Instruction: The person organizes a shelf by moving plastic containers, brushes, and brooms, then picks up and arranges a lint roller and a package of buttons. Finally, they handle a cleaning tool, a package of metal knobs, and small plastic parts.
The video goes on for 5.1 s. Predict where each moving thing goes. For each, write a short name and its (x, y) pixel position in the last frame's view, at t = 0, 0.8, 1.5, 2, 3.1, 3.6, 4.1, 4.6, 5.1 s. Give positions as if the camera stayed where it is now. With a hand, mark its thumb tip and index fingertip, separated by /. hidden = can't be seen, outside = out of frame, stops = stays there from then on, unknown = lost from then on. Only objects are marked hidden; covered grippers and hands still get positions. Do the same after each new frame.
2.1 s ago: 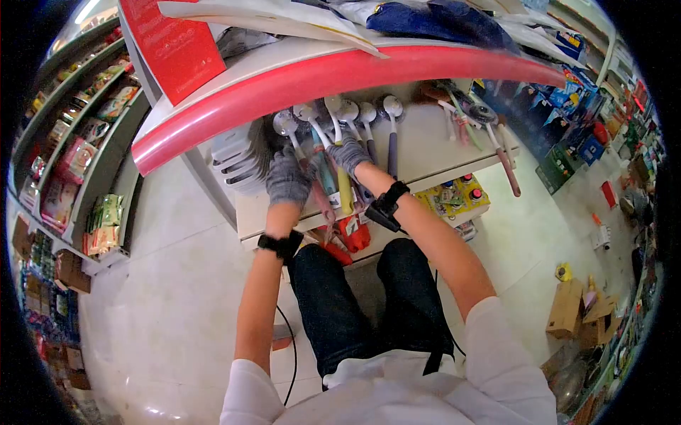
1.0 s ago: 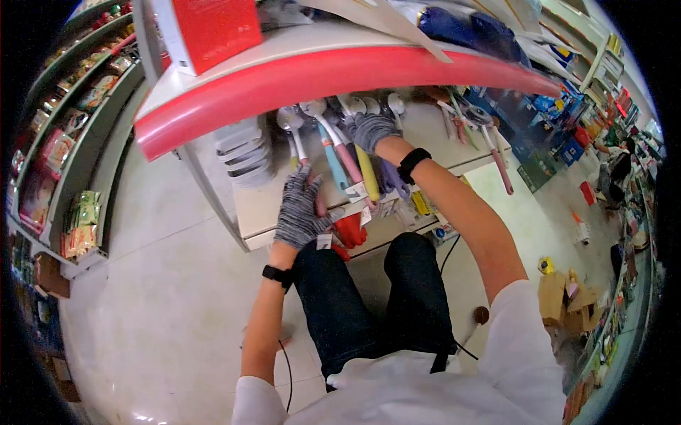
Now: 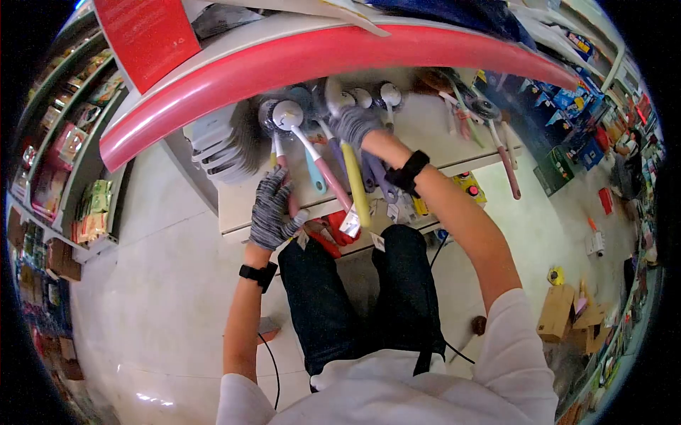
pink-handled scrubber with white head: (319, 163) (315, 159) (322, 156) (308, 137) (295, 130) stops
yellow-handled scrubber: (348, 155) (341, 133) (336, 133) stops
purple-handled scrubber: (372, 161) (362, 144) stops
pink-handled steel wool scrubber: (501, 150) (501, 150) (498, 135) (505, 145) (393, 109) (410, 116) (410, 116) (403, 139) (398, 122)
green-handled steel wool scrubber: (468, 117) (468, 117) (468, 117) (468, 117) (468, 117) (468, 117) (465, 108) (437, 106) (434, 115)
left hand: (306, 211)/(293, 182) (359, 217)/(348, 184) (360, 224)/(353, 178) (335, 199)/(337, 171) (321, 192)/(316, 167) (327, 191)/(319, 167) (319, 202)/(314, 177) (438, 203)/(439, 189) (425, 170)/(426, 159)
right hand: (329, 123)/(339, 118) (336, 110)/(341, 109) (495, 135)/(508, 131) (510, 165)/(519, 166) (375, 143)/(387, 121) (397, 127)/(402, 113) (471, 131)/(478, 123) (444, 132)/(453, 124) (449, 149)/(458, 146)

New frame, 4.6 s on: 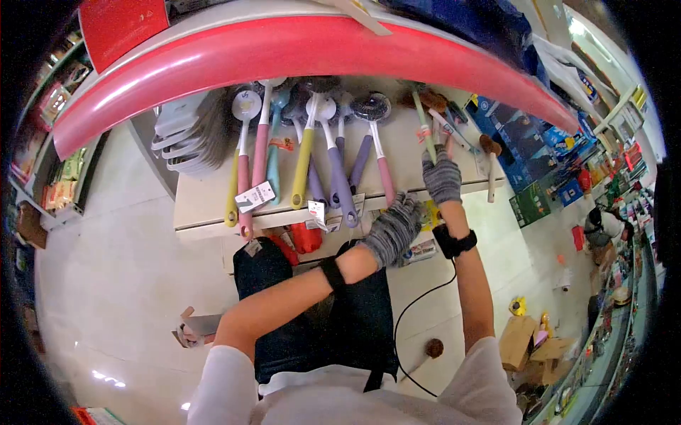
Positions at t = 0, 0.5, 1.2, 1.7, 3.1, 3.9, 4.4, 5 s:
pink-handled steel wool scrubber: (381, 157) (379, 138) (362, 133) (363, 135) (361, 140) stops
green-handled steel wool scrubber: (425, 125) (420, 135) (398, 138) (399, 139) (389, 164) stops
wooden brush with brown bristles: (492, 165) (492, 165) (492, 165) (492, 165) (492, 165) (485, 151) (468, 138) (468, 138)
left hand: (408, 230)/(411, 215) (399, 193)/(402, 181) (361, 183)/(376, 147) (381, 185)/(381, 158) (382, 301)/(385, 276) (386, 302)/(388, 283) (389, 301)/(391, 284) (389, 315)/(392, 299)
right hand: (427, 154)/(438, 146) (429, 173)/(439, 171) (388, 174)/(405, 149) (380, 187)/(390, 161) (442, 144)/(451, 131) (481, 164)/(487, 156) (490, 237)/(494, 232) (400, 370)/(408, 374)

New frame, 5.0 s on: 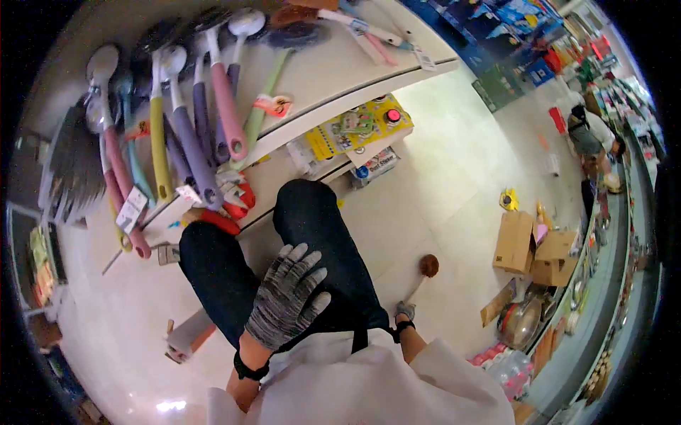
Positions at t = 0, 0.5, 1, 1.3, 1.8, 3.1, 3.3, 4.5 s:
wooden brush with brown bristles: (419, 284) (464, 197) (398, 8) (392, 16) (392, 16) (392, 16) (392, 16) hidden
small green packet: (359, 121) (359, 121) (359, 121) (359, 121) (357, 135) (200, 335) (153, 337) (230, 295)
bamboo pot brush with red handle: (210, 219) (210, 219) (210, 219) (210, 219) (210, 219) (210, 219) (210, 219) (184, 216)
left hand: (325, 295)/(321, 274) (271, 279)/(262, 261) (238, 304)/(230, 290) (242, 298)/(234, 285) (252, 305)/(244, 291) (227, 351)/(168, 311) (143, 338)/(122, 324) (241, 308)/(218, 287)
right hand: (397, 300)/(407, 301) (434, 226)/(429, 231) (400, 32)/(418, 30) (416, 40)/(423, 26) (370, 124)/(363, 133) (272, 325)/(262, 312) (285, 314)/(278, 301) (215, 236)/(211, 222)

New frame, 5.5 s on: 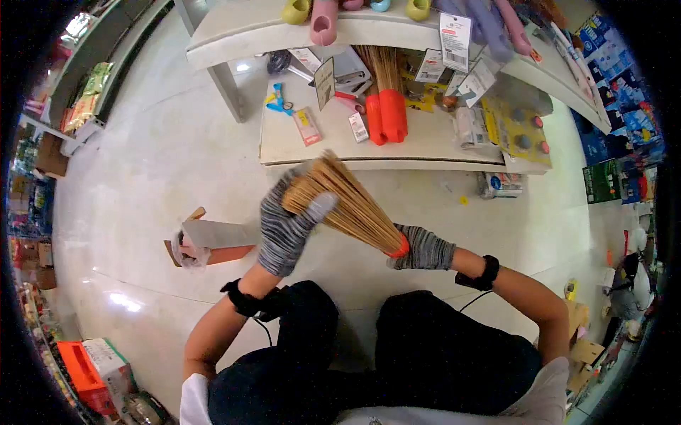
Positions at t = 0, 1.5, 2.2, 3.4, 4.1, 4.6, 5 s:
bamboo pot brush with red handle: (356, 212) (416, 148) (389, 94) stops
small white hand broom with black bristles: (349, 72) (349, 72) (347, 73) (382, 198) (379, 200) (378, 208) (343, 219)
small gray dustpan: hidden hidden hidden (310, 228) (329, 260) (316, 225) (342, 253)
left hand: (325, 193)/(314, 172) (338, 155)/(330, 146) (347, 80)/(351, 74) (309, 243)/(314, 232) (323, 265)/(309, 251) (321, 266)/(323, 259) (335, 285)/(337, 276)
right hand: (389, 266)/(385, 237) (414, 189)/(413, 188) (398, 93)/(420, 87) (399, 196)/(396, 194) (404, 179)/(393, 192) (402, 188)/(394, 210) (353, 234)/(355, 235)

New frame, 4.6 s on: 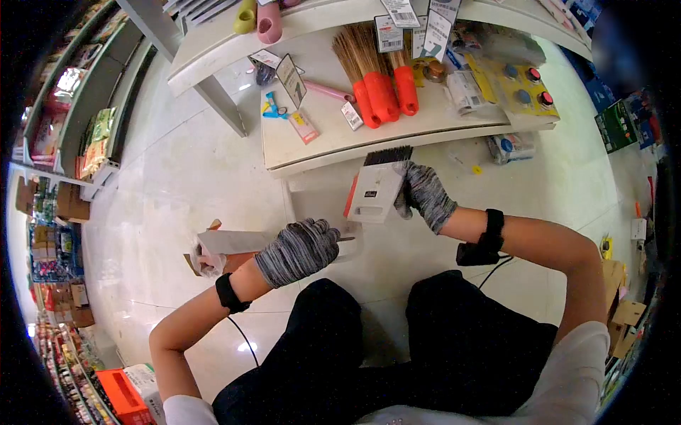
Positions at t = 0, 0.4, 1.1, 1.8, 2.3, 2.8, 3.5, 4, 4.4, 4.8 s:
small white hand broom with black bristles: (377, 186) (338, 200) (357, 211) (354, 212) (353, 209) (352, 218) hidden hidden hidden hidden
small gray dustpan: (317, 212) (346, 237) (378, 234) (373, 235) (333, 224) (357, 234) (291, 153) (296, 156) (163, 75) hidden
left hand: (328, 253)/(329, 246) (343, 270)/(345, 261) (332, 278)/(351, 262) (326, 279)/(342, 265) (309, 269)/(326, 260) (326, 284)/(332, 266) (215, 163)/(221, 178) (168, 139)/(242, 133) (133, 95)/(155, 82) unknown
right hand: (397, 161)/(393, 186) (348, 214)/(355, 216) (359, 178)/(358, 165) (364, 190)/(372, 188) (366, 175)/(373, 177) (362, 180)/(363, 177) (378, 138)/(344, 162) (358, 126)/(347, 109) (379, 103)/(337, 125) (350, 272)/(336, 289)

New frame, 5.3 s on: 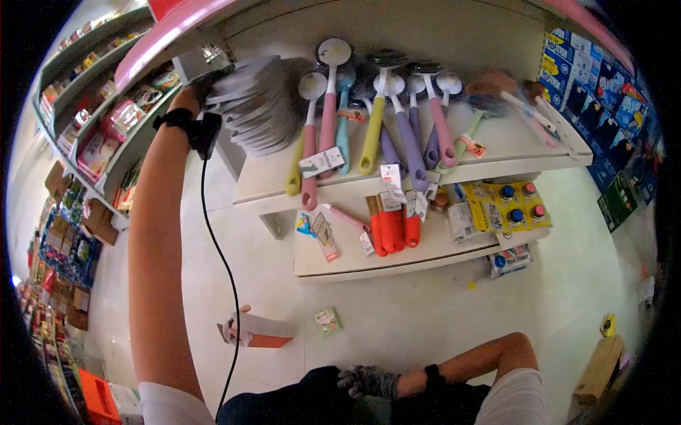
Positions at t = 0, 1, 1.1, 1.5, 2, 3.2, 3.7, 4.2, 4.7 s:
small blue and yellow plastic part: (305, 232) (305, 232) (305, 232) (305, 232) (306, 229) (349, 279) (360, 287) hidden hidden
left hand: (198, 95)/(207, 86) (203, 77)/(209, 69) (194, 74)/(201, 67) (306, 283)/(309, 275) (298, 224)/(297, 210) (341, 283)/(350, 278) (358, 300)/(359, 301) (310, 230)/(302, 222) (315, 220)/(307, 219)
right hand: (351, 367)/(339, 375) (352, 365)/(340, 372) (352, 368)/(342, 372) (358, 361)/(349, 366) (368, 354)/(358, 360) (355, 281)/(351, 283) (362, 295)/(363, 294) (414, 311)/(411, 309) (414, 313)/(411, 309)

